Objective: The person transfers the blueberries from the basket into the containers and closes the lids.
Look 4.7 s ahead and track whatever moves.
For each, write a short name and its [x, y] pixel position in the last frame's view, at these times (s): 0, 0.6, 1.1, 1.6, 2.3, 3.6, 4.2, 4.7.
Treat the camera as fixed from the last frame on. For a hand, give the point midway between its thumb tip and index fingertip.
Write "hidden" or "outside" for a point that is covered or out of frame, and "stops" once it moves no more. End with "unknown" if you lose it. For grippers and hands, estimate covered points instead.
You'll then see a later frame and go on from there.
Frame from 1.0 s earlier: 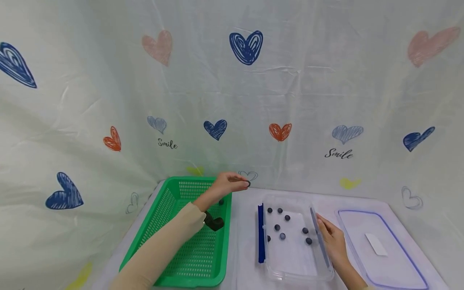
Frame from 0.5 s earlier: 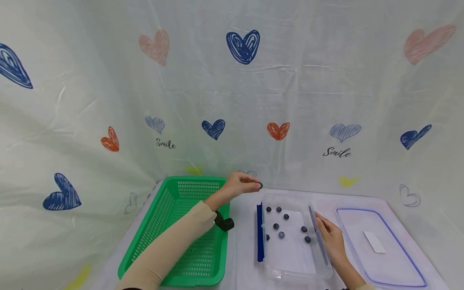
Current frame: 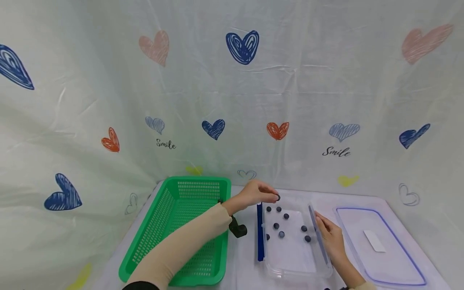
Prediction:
blueberry: [278, 197] [288, 207] [285, 220] stops
left hand: [277, 198] [287, 208] [284, 205] [267, 186] [232, 173] [215, 196] [216, 200] [217, 202]

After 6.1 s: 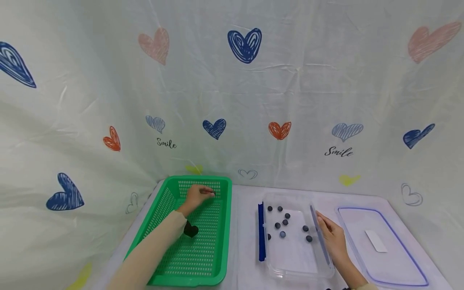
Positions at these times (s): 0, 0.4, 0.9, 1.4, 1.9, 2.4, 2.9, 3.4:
blueberry: [214, 194] [211, 187] [221, 182] [242, 186] [261, 190] [270, 195] [275, 201] [276, 204]
left hand: [211, 195] [209, 189] [218, 184] [239, 188] [259, 192] [268, 197] [274, 203] [275, 205]

